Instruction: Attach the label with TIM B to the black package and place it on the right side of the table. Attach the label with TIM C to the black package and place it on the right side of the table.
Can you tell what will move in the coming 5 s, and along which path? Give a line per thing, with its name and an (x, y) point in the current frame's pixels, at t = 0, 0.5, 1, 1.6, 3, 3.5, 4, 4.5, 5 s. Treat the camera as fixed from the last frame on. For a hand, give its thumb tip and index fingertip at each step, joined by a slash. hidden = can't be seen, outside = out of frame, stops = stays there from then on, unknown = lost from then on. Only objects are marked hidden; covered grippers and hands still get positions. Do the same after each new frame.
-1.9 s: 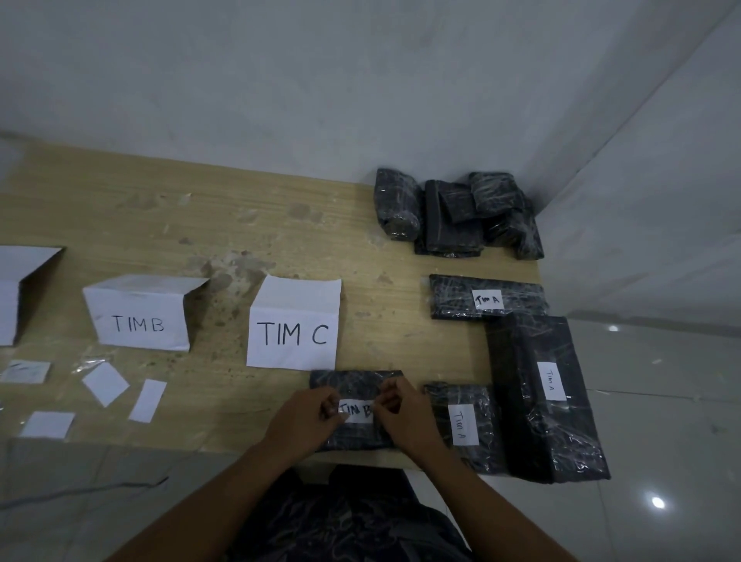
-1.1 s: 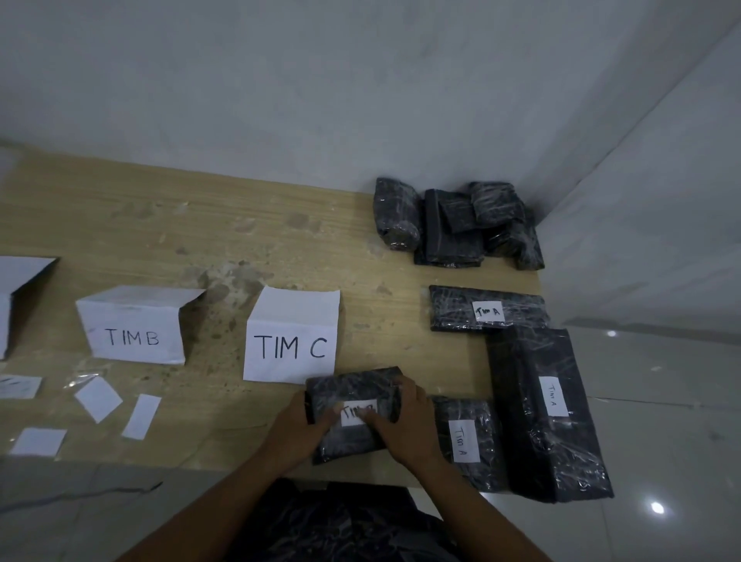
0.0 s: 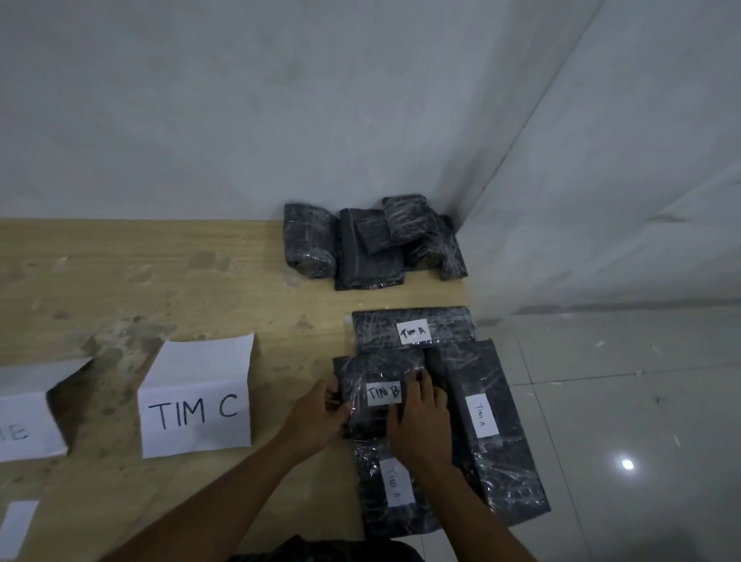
small black wrapped package: (406, 218) (406, 218) (406, 218) (408, 214) (224, 510) stops
white TIM C label: (16, 528) (16, 528) (16, 528) (16, 528) (16, 528) (16, 528) (42, 514) (59, 528) (230, 501)
left hand: (353, 401)/(344, 392) (341, 393)/(338, 388) (316, 331)/(315, 328) (304, 308)/(302, 305) (187, 517)/(184, 497) (30, 541)/(31, 529) outside outside (152, 515)/(153, 501)
right hand: (393, 403)/(410, 373) (386, 388)/(407, 367) (398, 248)/(412, 249) (415, 222)/(414, 233) (246, 525)/(251, 501) (84, 558)/(97, 534) outside (42, 522)/(50, 501) (235, 504)/(262, 481)

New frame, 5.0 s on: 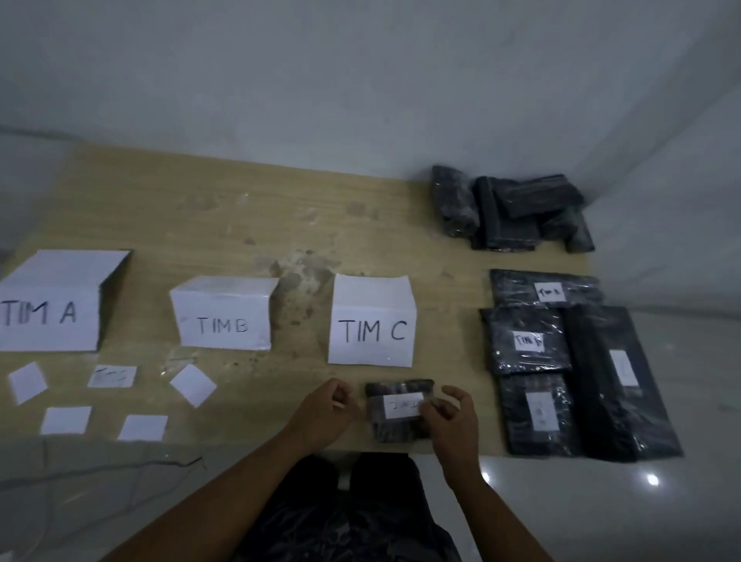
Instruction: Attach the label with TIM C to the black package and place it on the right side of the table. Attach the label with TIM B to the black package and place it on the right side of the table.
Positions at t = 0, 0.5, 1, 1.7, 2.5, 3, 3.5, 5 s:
small black wrapped package: (399, 411) (406, 410) (403, 410) (404, 409) (409, 401) (465, 386) (533, 365) (548, 342)
white TIM C label: (403, 406) (407, 407) (406, 416) (405, 411) (408, 400) (465, 386) (533, 364) (554, 340)
left hand: (357, 402)/(351, 393) (386, 411)/(376, 397) (385, 417)/(379, 409) (381, 406)/(375, 404) (399, 386)/(383, 384) (445, 362)/(455, 387) (501, 340)/(503, 345) (484, 252)/(486, 250)
right hand: (422, 404)/(440, 390) (435, 396)/(446, 388) (433, 401)/(439, 393) (432, 403)/(442, 392) (434, 387)/(431, 391) (504, 383)/(486, 391) (556, 392)/(546, 396) (515, 240)/(519, 239)

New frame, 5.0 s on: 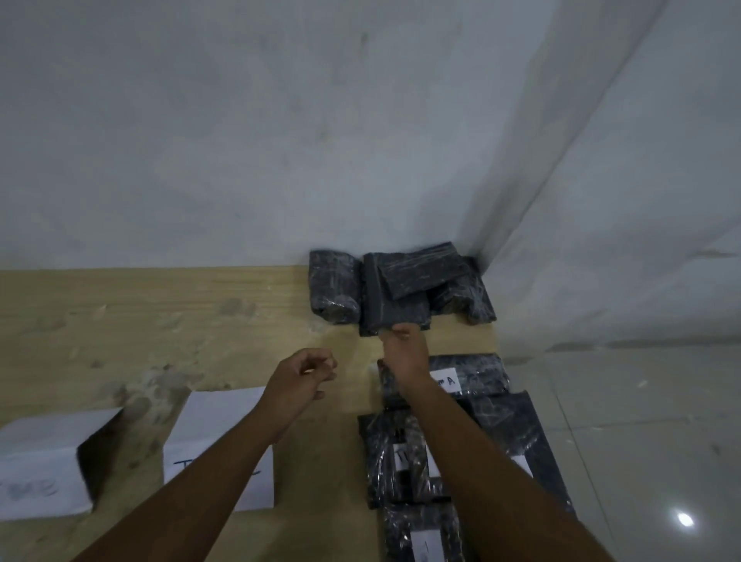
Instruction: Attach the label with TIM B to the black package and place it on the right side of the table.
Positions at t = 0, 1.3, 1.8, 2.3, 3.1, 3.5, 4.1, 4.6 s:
flat rectangular black package: (421, 270) (295, 457) outside outside outside stops
left hand: (330, 359)/(334, 356) (226, 436)/(226, 424) outside outside outside outside outside outside
right hand: (383, 331)/(389, 328) (331, 448)/(338, 439) (257, 542)/(280, 532) outside/(275, 549) outside outside outside outside

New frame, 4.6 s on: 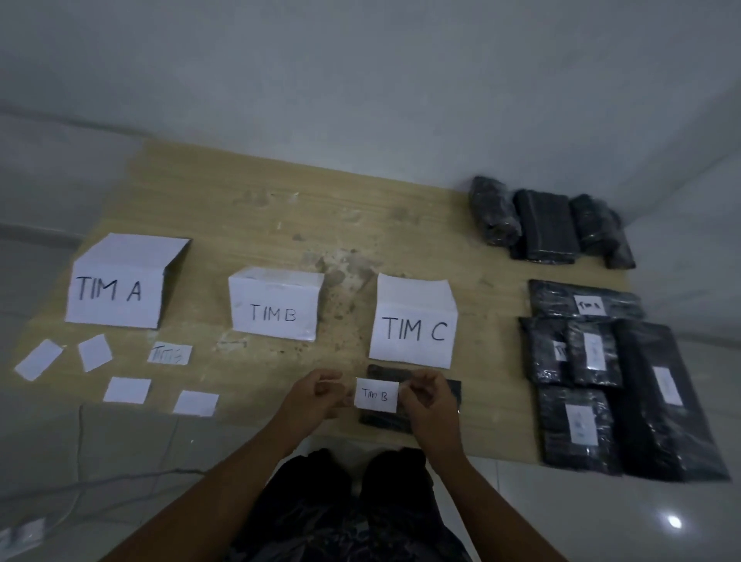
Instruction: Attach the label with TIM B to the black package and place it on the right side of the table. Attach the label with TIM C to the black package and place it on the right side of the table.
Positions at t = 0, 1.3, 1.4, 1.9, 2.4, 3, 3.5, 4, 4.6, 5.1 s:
flat rectangular black package: (408, 400) (413, 401) (410, 404) (421, 401) (470, 396) (576, 364) (655, 371) (658, 387) (658, 380) (658, 380)
white TIM B label, thin lettering: (376, 395) (409, 403) (407, 405) (423, 403) (470, 396) (579, 355) (661, 360) (669, 381) stops
left hand: (344, 389)/(342, 377) (386, 391)/(375, 383) (395, 385)/(374, 382) (419, 383)/(408, 359) (462, 387)/(450, 357) (560, 334)/(548, 314) (637, 337)/(614, 313) (661, 365)/(640, 329) (596, 299)/(591, 295) (498, 243)/(495, 238)
right hand: (404, 388)/(410, 381) (442, 397)/(460, 389) (435, 394)/(457, 385) (433, 392)/(473, 378) (504, 402)/(524, 394) (620, 403)/(642, 398) (711, 407)/(729, 406) (697, 430)/(715, 438) (671, 333)/(682, 330) (525, 226)/(519, 247)

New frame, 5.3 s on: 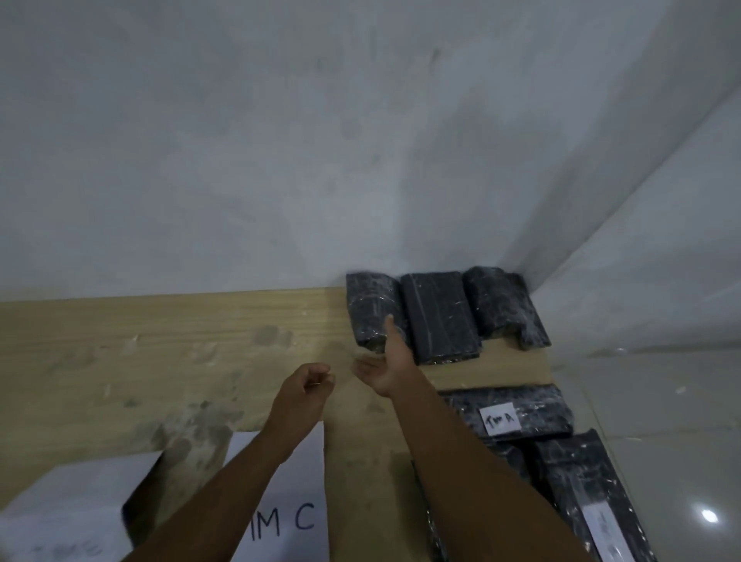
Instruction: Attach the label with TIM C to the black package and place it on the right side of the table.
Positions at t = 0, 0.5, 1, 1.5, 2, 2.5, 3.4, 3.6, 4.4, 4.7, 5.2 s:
rounded black wrapped package: (375, 309) (357, 330) (345, 494) outside outside outside outside outside outside outside outside
left hand: (331, 376)/(332, 366) (302, 387)/(306, 378) (267, 501)/(279, 510) outside outside outside outside outside outside outside outside
right hand: (382, 314)/(367, 339) (375, 347)/(362, 363) (383, 534)/(394, 505) outside outside outside outside outside outside/(289, 557) outside outside

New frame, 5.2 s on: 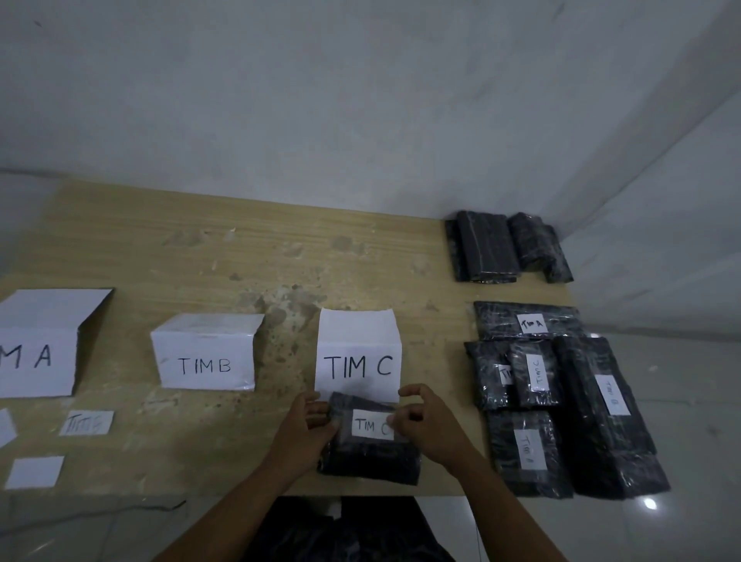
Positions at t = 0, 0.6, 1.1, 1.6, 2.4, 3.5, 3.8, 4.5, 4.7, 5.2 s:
rounded black wrapped package: (370, 440) (378, 446) (383, 447) (385, 442) (384, 443) (384, 453) (384, 454) (393, 431) stops
white TIM C label: (373, 424) (375, 434) (382, 433) (388, 421) (390, 420) (387, 420) (385, 423) (395, 414) stops
left hand: (340, 421)/(324, 396) (364, 433)/(346, 404) (361, 428)/(347, 411) (359, 409)/(366, 425) (356, 433)/(363, 412) (362, 415)/(375, 415) (367, 426)/(376, 418) (371, 403)/(386, 410) (367, 400)/(376, 393) (378, 413)/(384, 418)
right hand: (388, 417)/(398, 397) (391, 428)/(405, 403) (399, 429)/(413, 405) (408, 416)/(421, 401) (409, 416)/(420, 405) (405, 423)/(417, 412) (404, 427)/(414, 415) (414, 425)/(420, 411) stops

